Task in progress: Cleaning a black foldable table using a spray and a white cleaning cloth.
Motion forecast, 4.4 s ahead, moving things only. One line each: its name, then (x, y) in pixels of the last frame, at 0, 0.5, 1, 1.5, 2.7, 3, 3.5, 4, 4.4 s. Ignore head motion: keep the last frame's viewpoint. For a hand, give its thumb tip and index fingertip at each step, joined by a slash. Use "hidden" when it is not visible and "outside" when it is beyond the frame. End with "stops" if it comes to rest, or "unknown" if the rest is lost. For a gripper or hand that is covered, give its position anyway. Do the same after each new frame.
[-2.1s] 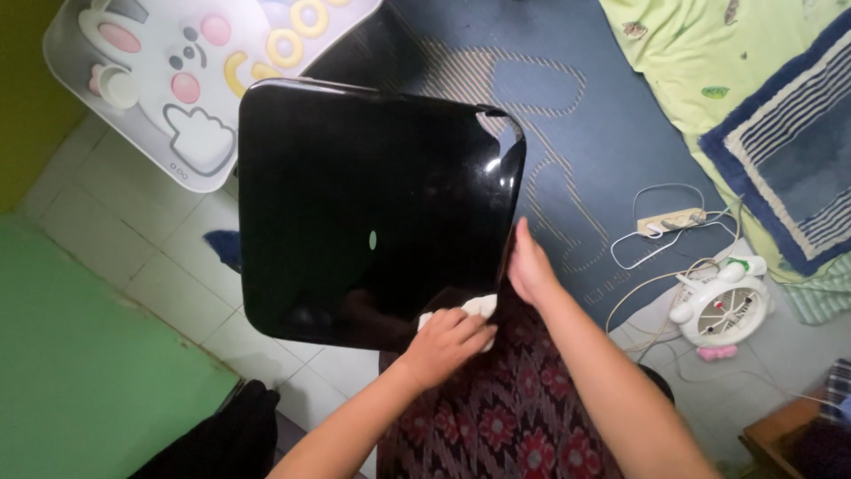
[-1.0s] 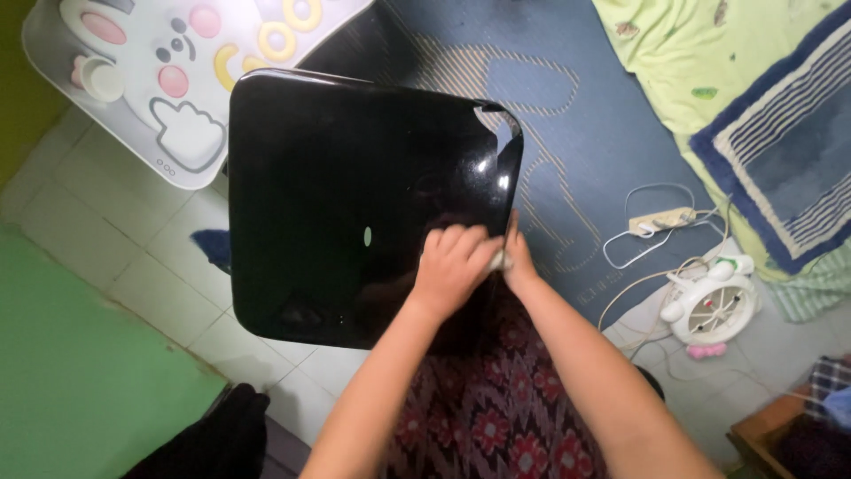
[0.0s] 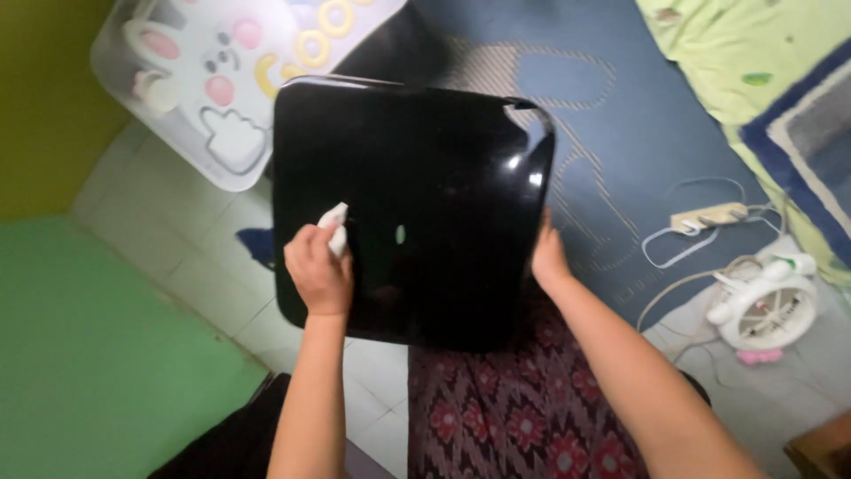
white cleaning cloth: (334, 230) (277, 317) (455, 337) (282, 294) (411, 330) (393, 291) (418, 343) (332, 262) (491, 310)
left hand: (349, 246)/(341, 232) (288, 322)/(269, 320) (455, 354)/(456, 344) (303, 296)/(277, 293) (431, 357)/(410, 329) (396, 315)/(388, 294) (430, 363)/(410, 340) (349, 267)/(323, 257) (496, 341)/(493, 316)
right hand: (547, 217)/(538, 228) (560, 227)/(539, 238) (554, 225)/(540, 226) (553, 223)/(534, 227) (537, 218)/(529, 217) (548, 227)/(522, 228) (548, 236)/(531, 245) (551, 238)/(531, 242) (549, 238)/(539, 244)

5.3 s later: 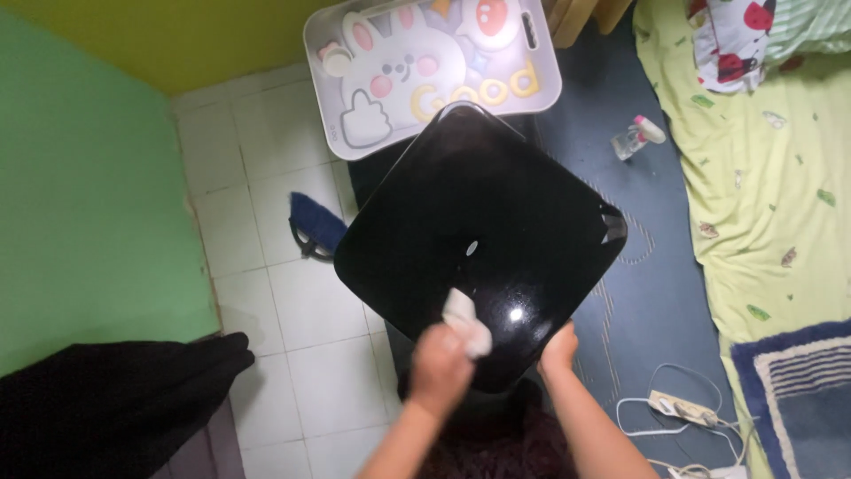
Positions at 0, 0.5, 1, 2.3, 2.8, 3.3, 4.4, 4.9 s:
white cleaning cloth: (465, 323) (412, 203) (456, 153) (511, 161) (514, 172) (626, 227) (482, 357) (584, 213)
left hand: (458, 351)/(465, 338) (410, 218)/(411, 194) (452, 179)/(462, 169) (439, 208)/(424, 160) (421, 230)/(402, 183) stops
right hand: (568, 314)/(550, 316) (570, 315)/(550, 315) (579, 237)/(609, 210) (557, 228)/(592, 195) (516, 208)/(507, 187) (604, 260)/(620, 241) (492, 384)/(484, 370) (575, 253)/(585, 231)

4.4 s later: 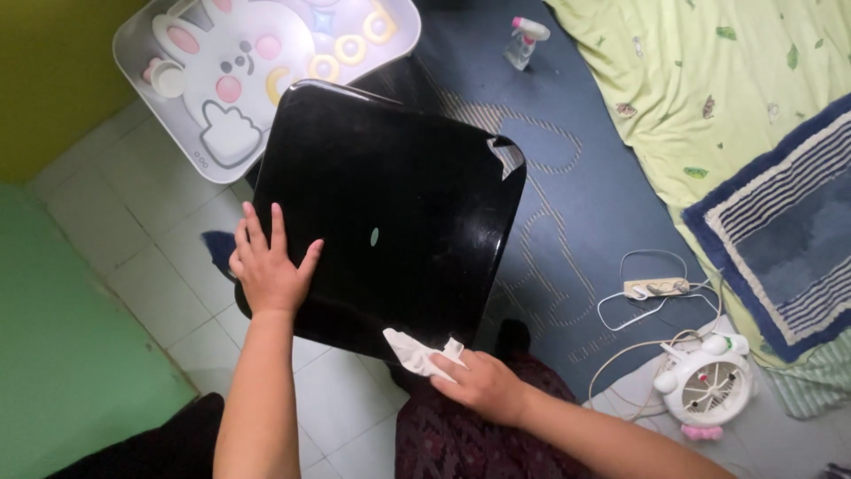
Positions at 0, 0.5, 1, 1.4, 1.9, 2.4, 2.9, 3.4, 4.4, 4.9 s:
white cleaning cloth: (425, 355) (472, 165) (412, 245) (370, 270) (394, 116) (272, 119) (309, 225) (343, 252) (537, 196) (452, 375)
left hand: (319, 243)/(276, 206) (319, 244)/(276, 207) (318, 249)/(275, 213) (300, 245)/(275, 214) (291, 252)/(268, 219) (292, 257)/(248, 226) (289, 258)/(247, 230) (290, 257)/(250, 228) (292, 250)/(258, 220) (292, 249)/(255, 219)
right hand: (451, 374)/(436, 365) (483, 208)/(483, 182) (444, 254)/(436, 237) (405, 305)/(396, 288) (431, 146)/(415, 133) (312, 153)/(282, 137) (348, 238)/(326, 232) (387, 280)/(360, 272) (527, 247)/(528, 235) (484, 398)/(466, 387)

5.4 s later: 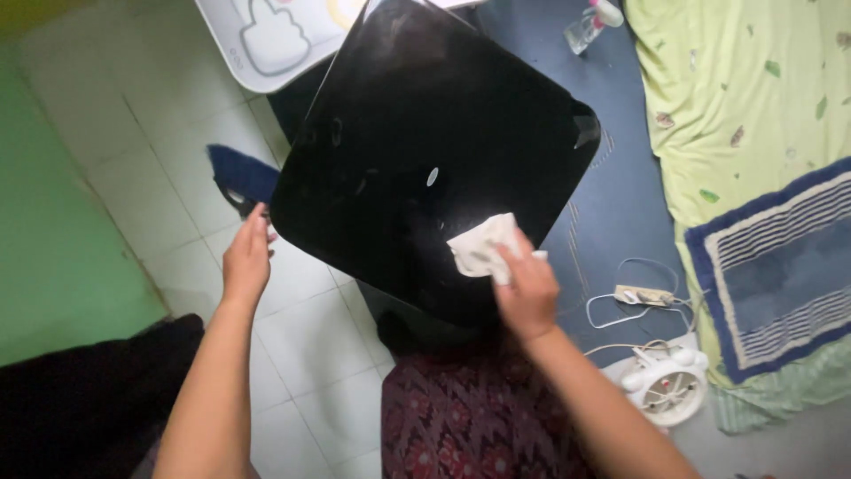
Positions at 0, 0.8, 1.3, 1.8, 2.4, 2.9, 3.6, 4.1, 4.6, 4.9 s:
glossy black square table: (436, 157) (436, 157) (436, 157) (436, 157) (436, 157) (436, 157) (419, 174) (418, 173) (402, 203) (372, 251)
white cleaning cloth: (488, 247) (310, 162) (312, 190) (316, 180) (355, 298) (327, 291) (383, 202) (386, 202) (378, 240) (355, 293)
left hand: (263, 222)/(255, 203) (287, 286)/(275, 265) (254, 243)/(231, 218) (305, 211)/(305, 183) (334, 284)/(334, 280) (319, 307)/(307, 283) (275, 180)/(266, 179) (278, 184)/(275, 188) (273, 250)/(269, 248) (262, 334)/(264, 334)
right hand: (493, 270)/(491, 247) (336, 179)/(310, 158) (422, 247)/(420, 208) (536, 246)/(546, 232) (535, 249)/(543, 236) (534, 250)/(547, 237) (512, 261)/(512, 244) (514, 265)/(507, 249) (521, 273)/(507, 266) (512, 285)/(505, 269)

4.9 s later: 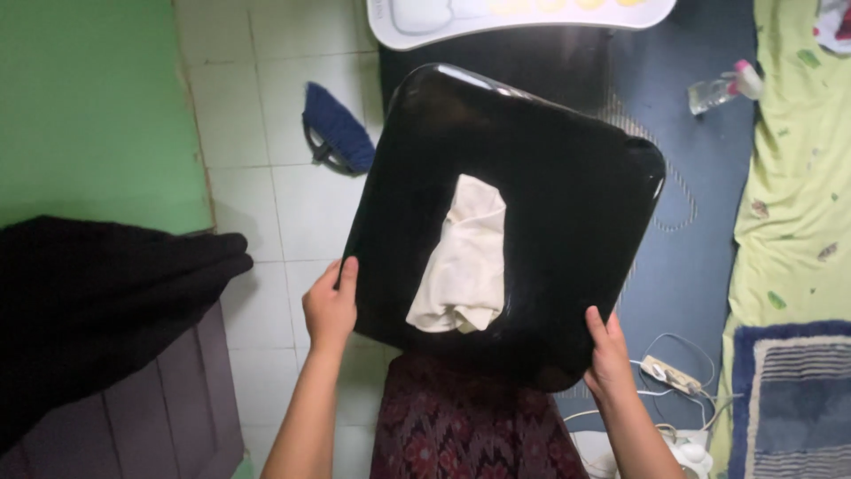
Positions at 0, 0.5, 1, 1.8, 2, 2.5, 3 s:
glossy black square table: (501, 229) (327, 316) (188, 384) (147, 379) (158, 372) stops
white cleaning cloth: (461, 259) (308, 355) (184, 422) (137, 417) stops
left hand: (353, 260)/(347, 259) (237, 399)/(254, 404) (150, 459)/outside (122, 444)/(117, 448) (176, 429)/(139, 425) (292, 364)/(266, 344) (388, 362)/(390, 343)
right hand: (595, 309)/(589, 289) (461, 321)/(463, 288) (342, 356)/(358, 311) (328, 352)/(347, 309) (376, 345)/(395, 304) (649, 356)/(647, 345) (751, 377)/(741, 363)

